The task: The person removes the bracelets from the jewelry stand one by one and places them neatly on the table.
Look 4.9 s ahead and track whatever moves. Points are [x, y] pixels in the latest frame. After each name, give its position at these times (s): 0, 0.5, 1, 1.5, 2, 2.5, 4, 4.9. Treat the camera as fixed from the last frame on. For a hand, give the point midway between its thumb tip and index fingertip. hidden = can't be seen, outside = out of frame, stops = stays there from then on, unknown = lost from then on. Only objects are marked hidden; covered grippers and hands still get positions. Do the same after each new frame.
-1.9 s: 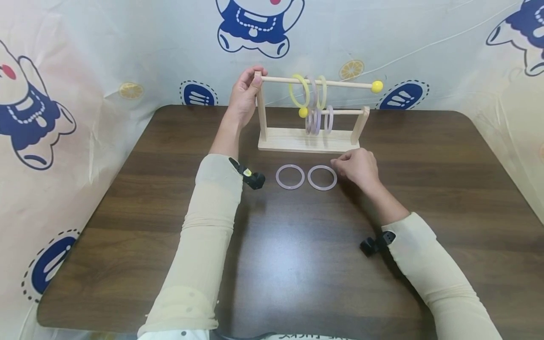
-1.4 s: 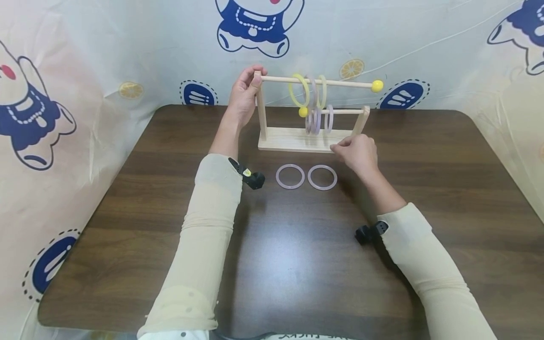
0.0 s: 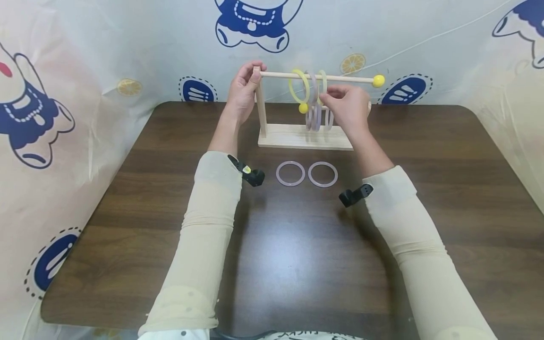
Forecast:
pale yellow bracelet: [322, 88] [322, 87] [324, 84] [327, 84] [332, 83] [339, 82] [353, 84] [362, 87]
right hand: [316, 90] [318, 87] [320, 85] [323, 86] [328, 85] [335, 83] [349, 85] [358, 88]

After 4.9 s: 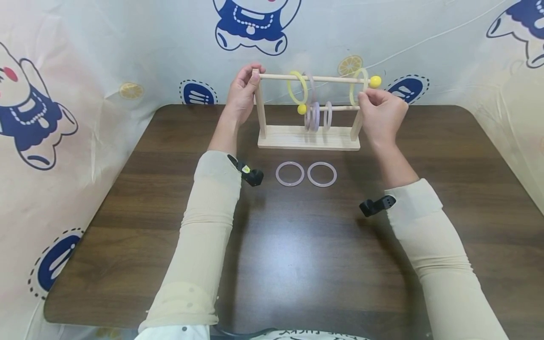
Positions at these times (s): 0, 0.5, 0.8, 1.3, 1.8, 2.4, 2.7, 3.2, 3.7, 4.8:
pale yellow bracelet: [359, 88] [363, 89] [365, 90] [368, 88] [373, 86] [377, 86] [380, 87] [386, 89] [390, 90] [384, 102]
right hand: [355, 89] [359, 90] [362, 90] [365, 90] [371, 87] [373, 88] [373, 87] [378, 92] [389, 93] [391, 100]

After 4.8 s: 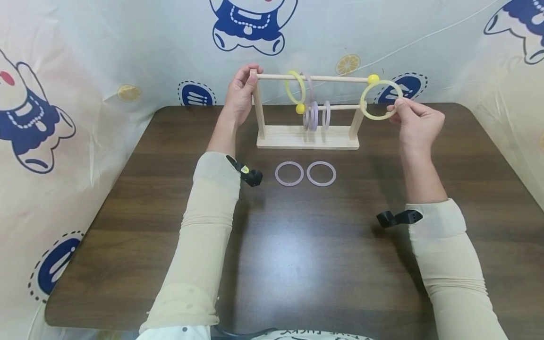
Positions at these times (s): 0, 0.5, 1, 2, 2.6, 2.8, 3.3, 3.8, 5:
pale yellow bracelet: [382, 100] [376, 110] [373, 118] [365, 134] [360, 145] [358, 148] [354, 157] [352, 165] [352, 172]
right hand: [388, 98] [383, 104] [380, 110] [368, 125] [362, 135] [361, 137] [356, 147] [354, 155] [357, 166]

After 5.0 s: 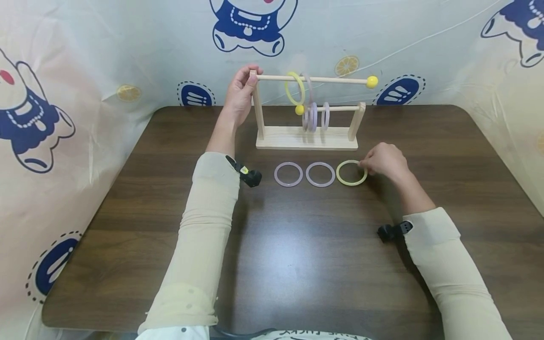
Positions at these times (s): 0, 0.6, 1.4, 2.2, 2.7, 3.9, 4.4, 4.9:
translucent lavender bracelet: [307, 90] [307, 90] [307, 90] [308, 92] [308, 93] [311, 89] [314, 86] [318, 84]
right hand: [356, 167] [357, 173] [329, 113] [301, 93] [302, 93] [309, 89] [313, 86] [318, 85]

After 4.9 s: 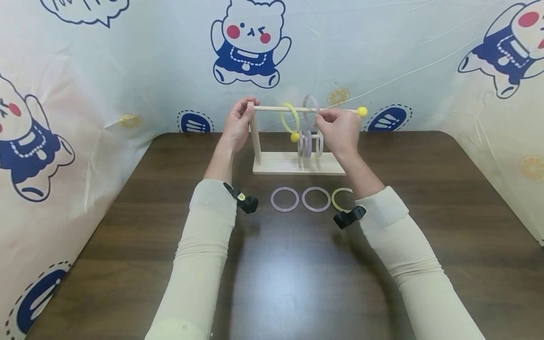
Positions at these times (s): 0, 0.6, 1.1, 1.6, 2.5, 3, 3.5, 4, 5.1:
translucent lavender bracelet: [311, 112] [320, 112] [327, 114] [336, 113] [347, 115] [352, 115] [352, 115] [355, 116] [360, 116]
right hand: [311, 113] [319, 114] [326, 115] [334, 115] [346, 117] [350, 118] [351, 119] [354, 119] [359, 119]

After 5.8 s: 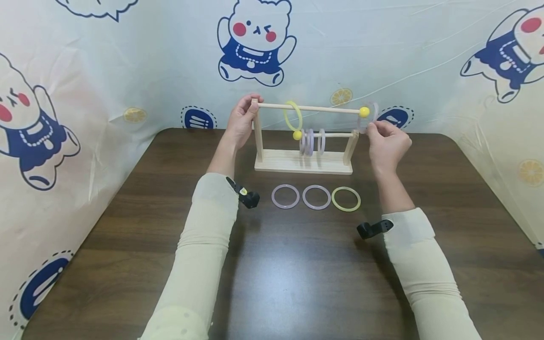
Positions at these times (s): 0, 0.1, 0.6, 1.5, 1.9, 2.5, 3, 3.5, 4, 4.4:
translucent lavender bracelet: [368, 118] [368, 118] [371, 120] [377, 128] [379, 131] [378, 138] [380, 147] [384, 155] [385, 162] [383, 171]
right hand: [366, 122] [366, 122] [371, 123] [382, 129] [385, 132] [384, 140] [385, 150] [391, 155] [392, 161] [390, 169]

